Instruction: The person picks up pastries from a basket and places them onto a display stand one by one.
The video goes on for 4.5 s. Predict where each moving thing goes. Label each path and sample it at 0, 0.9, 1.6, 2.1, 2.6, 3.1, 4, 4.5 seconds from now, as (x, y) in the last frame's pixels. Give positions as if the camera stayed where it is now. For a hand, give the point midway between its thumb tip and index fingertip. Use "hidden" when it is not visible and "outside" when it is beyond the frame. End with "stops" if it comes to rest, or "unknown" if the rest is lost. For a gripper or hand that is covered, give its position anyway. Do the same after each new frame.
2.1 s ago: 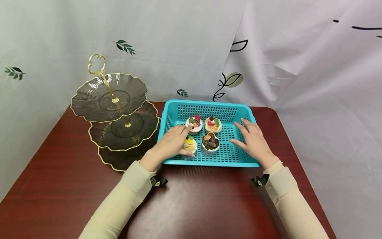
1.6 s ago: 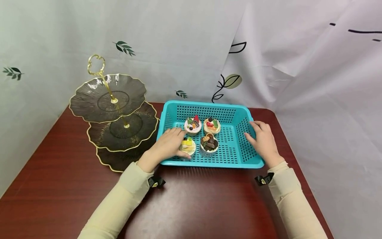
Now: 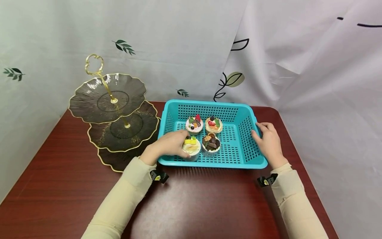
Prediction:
dessert cup with white cream and yellow fruit: (192, 147) (189, 141) (176, 136) (148, 109) (127, 93) (121, 89) stops
left hand: (187, 149) (184, 142) (169, 137) (141, 110) (120, 96) (111, 93) (112, 98) (113, 94)

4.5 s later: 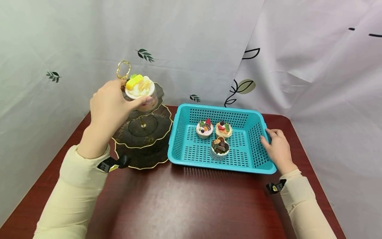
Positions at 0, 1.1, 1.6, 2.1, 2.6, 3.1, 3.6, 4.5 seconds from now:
left hand: (134, 96) (129, 92) (124, 91) (166, 108) (198, 124) (209, 127) (217, 138) (216, 144)

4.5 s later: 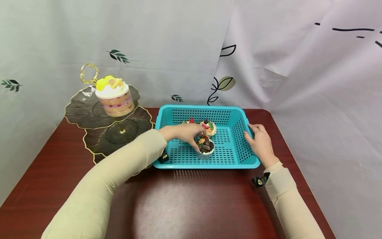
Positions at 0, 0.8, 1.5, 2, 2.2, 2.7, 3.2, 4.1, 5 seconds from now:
dessert cup with chocolate topping: (205, 147) (205, 146) (205, 146) (205, 146) (206, 143) (203, 138) (203, 139) (194, 141) (181, 144)
left hand: (201, 144) (202, 146) (202, 148) (203, 143) (204, 141) (201, 138) (200, 139) (190, 142) (176, 145)

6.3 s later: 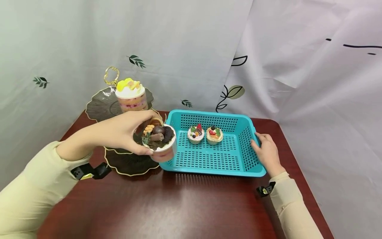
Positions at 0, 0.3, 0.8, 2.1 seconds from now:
dessert cup with chocolate topping: (158, 139) (148, 138) (125, 128) (96, 93)
left hand: (153, 140) (142, 139) (116, 129) (85, 88)

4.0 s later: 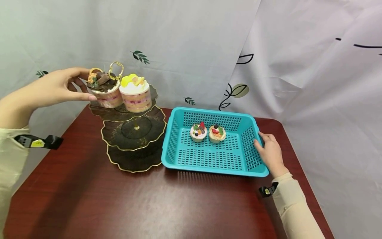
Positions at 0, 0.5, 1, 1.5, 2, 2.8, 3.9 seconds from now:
left hand: (88, 85) (80, 82) (86, 87) (141, 124) (183, 143) (197, 132) (211, 121)

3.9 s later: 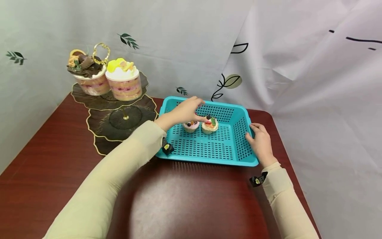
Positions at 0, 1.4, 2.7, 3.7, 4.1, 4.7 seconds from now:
small fruit tart with peach-colored cream: (209, 125) (211, 124) (211, 125) (215, 123) (217, 123) (220, 121)
left hand: (204, 112) (209, 122) (207, 124) (211, 122) (212, 122) (215, 119)

